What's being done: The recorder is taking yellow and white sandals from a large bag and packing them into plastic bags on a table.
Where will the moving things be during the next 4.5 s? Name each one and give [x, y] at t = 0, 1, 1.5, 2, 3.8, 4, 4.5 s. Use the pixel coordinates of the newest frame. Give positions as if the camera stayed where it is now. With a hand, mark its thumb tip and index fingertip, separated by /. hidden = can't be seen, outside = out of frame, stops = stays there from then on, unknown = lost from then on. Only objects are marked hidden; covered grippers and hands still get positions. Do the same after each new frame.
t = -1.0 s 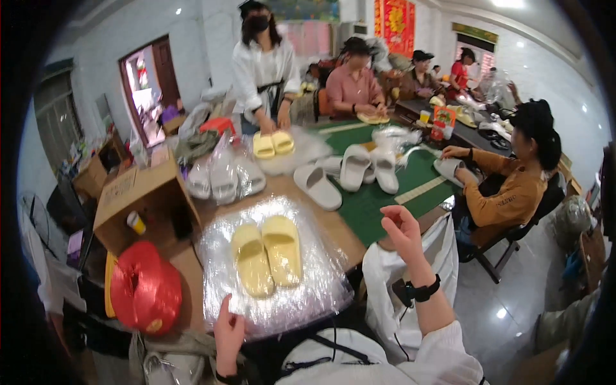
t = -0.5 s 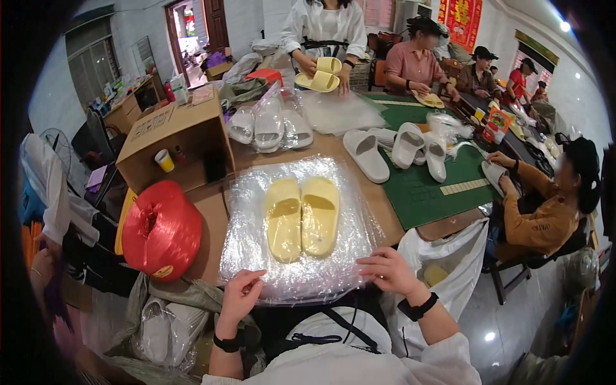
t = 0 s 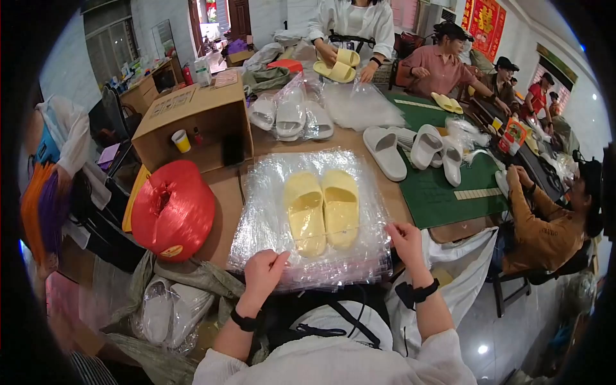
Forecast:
pair of yellow sandals in a clear plastic bag: [321, 212] [320, 206] [321, 200] [318, 207] [438, 273] [424, 258] [438, 286]
right hand: [388, 228]/[387, 230] [347, 251]/[352, 227] [308, 249]/[314, 221] [356, 234]/[367, 217] [448, 271]/[443, 269] [428, 256]/[424, 261] [443, 291]/[443, 290]

